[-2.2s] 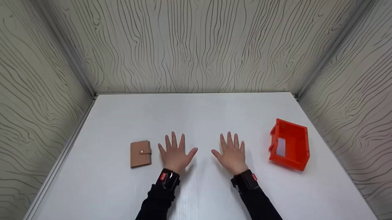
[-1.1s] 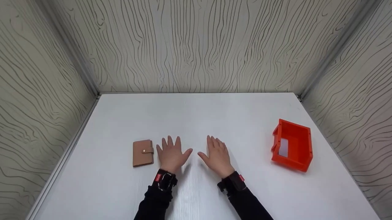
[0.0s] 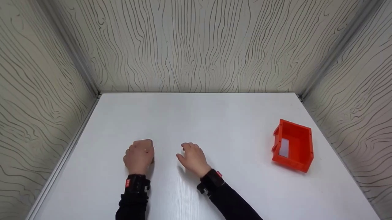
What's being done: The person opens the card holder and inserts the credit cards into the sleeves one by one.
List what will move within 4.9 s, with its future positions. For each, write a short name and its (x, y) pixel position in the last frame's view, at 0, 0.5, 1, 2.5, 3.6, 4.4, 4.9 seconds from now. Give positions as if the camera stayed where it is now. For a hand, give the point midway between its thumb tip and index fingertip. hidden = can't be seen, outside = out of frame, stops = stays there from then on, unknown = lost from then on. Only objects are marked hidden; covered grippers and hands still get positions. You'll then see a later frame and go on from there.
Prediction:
tan leather card holder: (144, 152) (144, 153) (145, 152) (145, 151) (166, 146) (186, 147) (197, 148)
left hand: (154, 155) (146, 157) (146, 157) (144, 158) (164, 150) (185, 150) (196, 151)
right hand: (185, 156) (178, 159) (175, 161) (172, 163) (180, 154) (198, 153) (209, 153)

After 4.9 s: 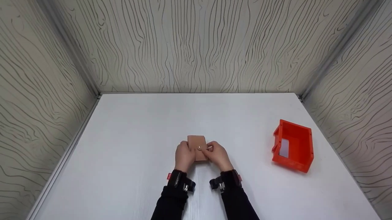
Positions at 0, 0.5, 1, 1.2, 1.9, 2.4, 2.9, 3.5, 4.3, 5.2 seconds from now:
tan leather card holder: (197, 149) (203, 149) stops
right hand: (209, 153) (215, 154) (216, 154) (216, 154) (215, 153) (213, 154) (214, 154) (216, 152) (224, 147) (229, 152)

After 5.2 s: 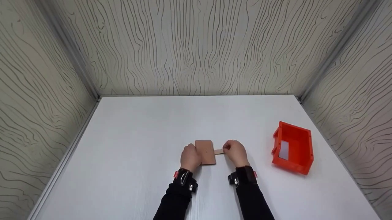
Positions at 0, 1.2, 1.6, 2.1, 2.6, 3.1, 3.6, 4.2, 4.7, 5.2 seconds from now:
left hand: (201, 156) (205, 154) (215, 159) (215, 157) (215, 158) (215, 154) (216, 153) (208, 151) (199, 155) (194, 156)

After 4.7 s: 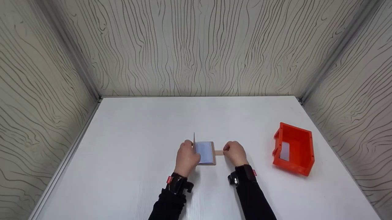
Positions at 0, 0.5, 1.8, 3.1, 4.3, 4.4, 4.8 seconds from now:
left hand: (199, 156) (195, 157) (186, 161) stops
right hand: (230, 157) (230, 157) (229, 157) (230, 155) (259, 137) (262, 137) (276, 135)

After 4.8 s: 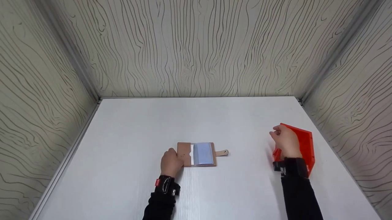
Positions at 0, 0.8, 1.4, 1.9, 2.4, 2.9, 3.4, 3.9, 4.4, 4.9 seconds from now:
right hand: (276, 136) (294, 144) (293, 151) (292, 155) (291, 156) (291, 156) stops

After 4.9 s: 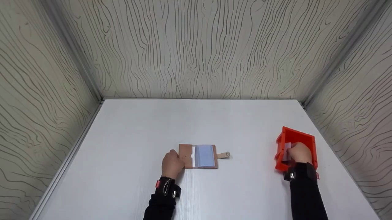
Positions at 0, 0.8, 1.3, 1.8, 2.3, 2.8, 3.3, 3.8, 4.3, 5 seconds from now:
white card with black magnetic stripe: (288, 152) (292, 146) (293, 142) (291, 136) (278, 132) (260, 135) (244, 139) (231, 144) (224, 146) (211, 149)
left hand: (184, 166) (184, 166) (185, 166) (185, 166) (184, 166) (185, 166) (184, 166) (185, 166) (186, 155) (198, 154)
right hand: (294, 157) (302, 148) (305, 143) (302, 137) (289, 133) (269, 135) (253, 139) (241, 145) (233, 147) (220, 150)

